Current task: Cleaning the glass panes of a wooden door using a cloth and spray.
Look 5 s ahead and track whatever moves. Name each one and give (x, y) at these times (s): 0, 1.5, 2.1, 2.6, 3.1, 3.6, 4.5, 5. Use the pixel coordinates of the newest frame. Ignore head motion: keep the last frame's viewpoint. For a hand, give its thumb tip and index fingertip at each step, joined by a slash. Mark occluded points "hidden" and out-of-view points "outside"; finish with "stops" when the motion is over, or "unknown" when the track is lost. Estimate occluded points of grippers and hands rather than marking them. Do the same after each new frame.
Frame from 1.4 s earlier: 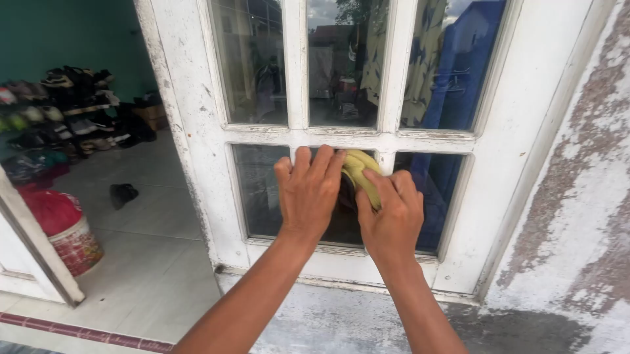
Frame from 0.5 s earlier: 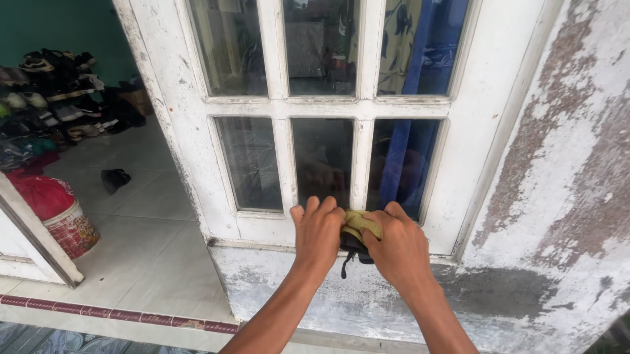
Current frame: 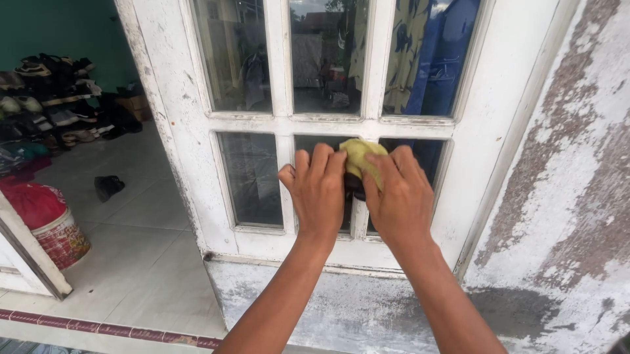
yellow cloth with black trim: (361, 160) (329, 285) (337, 285) (306, 158) (311, 186) (311, 184) (330, 246) (334, 323)
left hand: (338, 165)/(344, 155) (324, 251)/(331, 257) (331, 263)/(333, 249) (301, 163)/(283, 145) (302, 190)/(303, 181) (298, 190)/(301, 186) (333, 249)/(326, 232) (327, 321)/(329, 302)
right hand: (368, 173)/(372, 158) (352, 279)/(338, 271) (355, 265)/(370, 237) (332, 147)/(328, 144) (331, 203)/(324, 183) (332, 194)/(322, 178) (350, 263)/(344, 244) outside/(380, 338)

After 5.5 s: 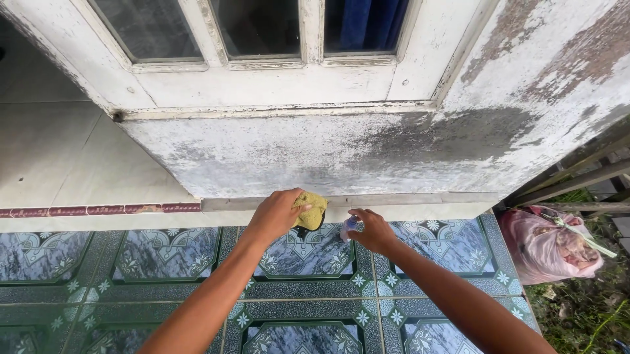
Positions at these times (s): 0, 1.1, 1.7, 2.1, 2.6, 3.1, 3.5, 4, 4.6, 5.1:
yellow cloth with black trim: (311, 210) (2, 11) outside outside outside outside outside outside outside (17, 58)
small purple-blue spray bottle: (348, 228) (93, 29) outside outside outside (77, 30) outside outside outside (100, 21)
left hand: (312, 207)/(301, 202) outside outside outside outside outside outside outside outside outside
right hand: (348, 236)/(350, 214) (137, 20)/outside outside outside outside (123, 61)/outside outside outside outside (133, 54)/outside

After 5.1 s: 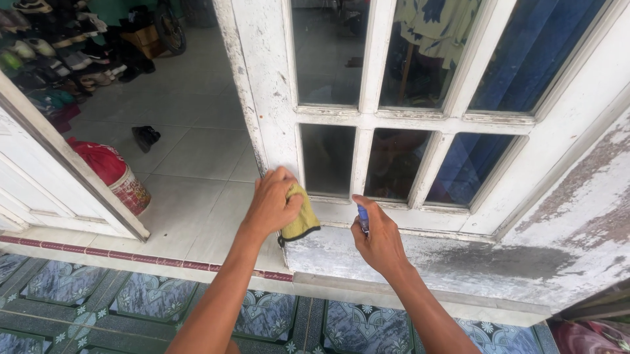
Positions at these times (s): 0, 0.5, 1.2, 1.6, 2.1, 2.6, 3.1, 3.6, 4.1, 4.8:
yellow cloth with black trim: (300, 216) (348, 275) (349, 298) (346, 223) (324, 148) (323, 157) (323, 143) (342, 149) (326, 138) (327, 175)
small purple-blue spray bottle: (363, 220) (383, 279) (371, 305) (381, 313) (381, 313) hidden hidden hidden hidden hidden
left hand: (295, 196)/(298, 189) (339, 276)/(343, 265) (336, 298)/(343, 287) (328, 219)/(338, 202) (304, 163)/(315, 138) (308, 174)/(312, 163) (314, 162)/(315, 143) (329, 166)/(338, 147) (308, 154)/(315, 133) (314, 193)/(319, 176)
right hand: (356, 223)/(358, 194) (376, 281)/(378, 269) (372, 308)/(373, 298) (358, 221)/(359, 204) (343, 155)/(330, 138) (336, 181)/(322, 159) (337, 164)/(325, 139) (350, 169)/(346, 146) (334, 152)/(326, 130) (341, 197)/(332, 178)

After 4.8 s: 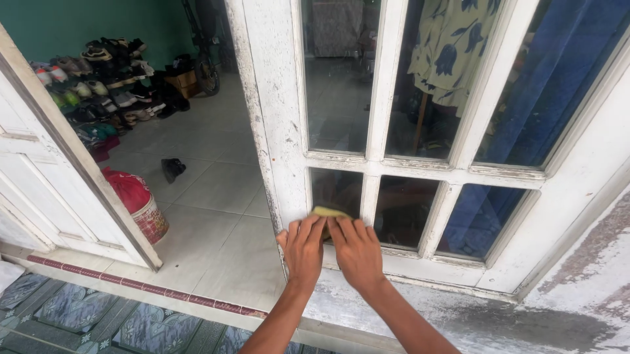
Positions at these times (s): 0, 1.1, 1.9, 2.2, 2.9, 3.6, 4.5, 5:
yellow cloth with black trim: (330, 216) (349, 183) (349, 203) (342, 182) (314, 231) (329, 200) (349, 190) (342, 224)
left hand: (316, 233)/(322, 217) (352, 201)/(350, 181) (353, 218)/(354, 202) (353, 199)/(355, 177) (309, 252)/(318, 234) (330, 212)/(332, 195) (352, 198)/(351, 184) (340, 234)/(345, 222)
right hand: (342, 239)/(334, 219) (350, 206)/(360, 181) (377, 225)/(383, 196) (395, 233)/(398, 211) (389, 247)/(381, 227) (391, 247)/(380, 230) (397, 245)/(385, 227) (401, 247)/(388, 230)

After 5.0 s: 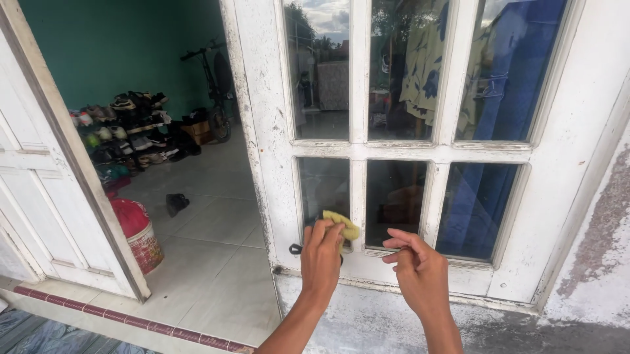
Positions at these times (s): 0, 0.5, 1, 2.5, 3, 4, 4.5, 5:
yellow cloth with black trim: (340, 228) (341, 224) (379, 238) (338, 215) (338, 177) (336, 207) (336, 248) (328, 257)
left hand: (338, 239)/(343, 225) (339, 238)/(343, 225) (380, 246)/(379, 221) (341, 226)/(342, 202) (358, 185)/(330, 164) (357, 222)/(342, 193) (359, 270)/(343, 236) (339, 271)/(337, 249)
right hand: (405, 251)/(389, 233) (404, 254)/(389, 236) (395, 240)/(393, 221) (399, 232)/(394, 227) (408, 242)/(401, 235) (407, 240)/(400, 234) (405, 245)/(400, 242) (418, 249)/(411, 244)

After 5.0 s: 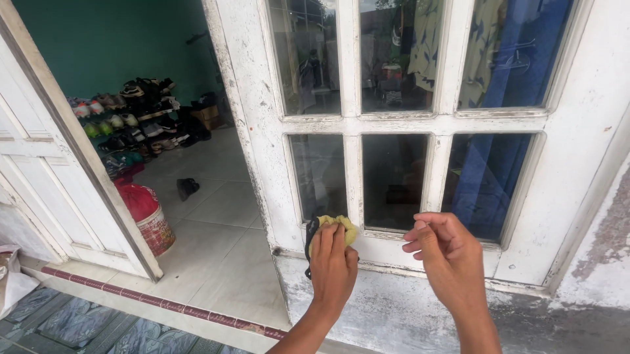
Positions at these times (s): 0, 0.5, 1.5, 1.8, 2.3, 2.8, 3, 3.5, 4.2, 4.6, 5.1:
yellow cloth with black trim: (330, 234) (343, 228) (309, 162) (323, 180) (345, 148) (354, 175) (352, 231) (364, 226) (415, 251) (388, 237) (322, 137)
left hand: (341, 248)/(339, 226) (353, 239)/(349, 219) (311, 176)/(306, 146) (328, 204)/(323, 177) (358, 157)/(332, 130) (364, 192)/(350, 172) (357, 251)/(353, 228) (356, 225)/(352, 234) (406, 231)/(409, 226) (381, 217)/(379, 200) (301, 135)/(289, 125)
right hand: (421, 226)/(413, 221) (418, 228)/(412, 223) (318, 154)/(313, 146) (335, 196)/(328, 179) (454, 211)/(454, 194) (457, 209)/(453, 194) (444, 213)/(439, 198) (440, 235)/(432, 221) (436, 241)/(445, 216) (402, 234)/(407, 211) (312, 164)/(300, 140)

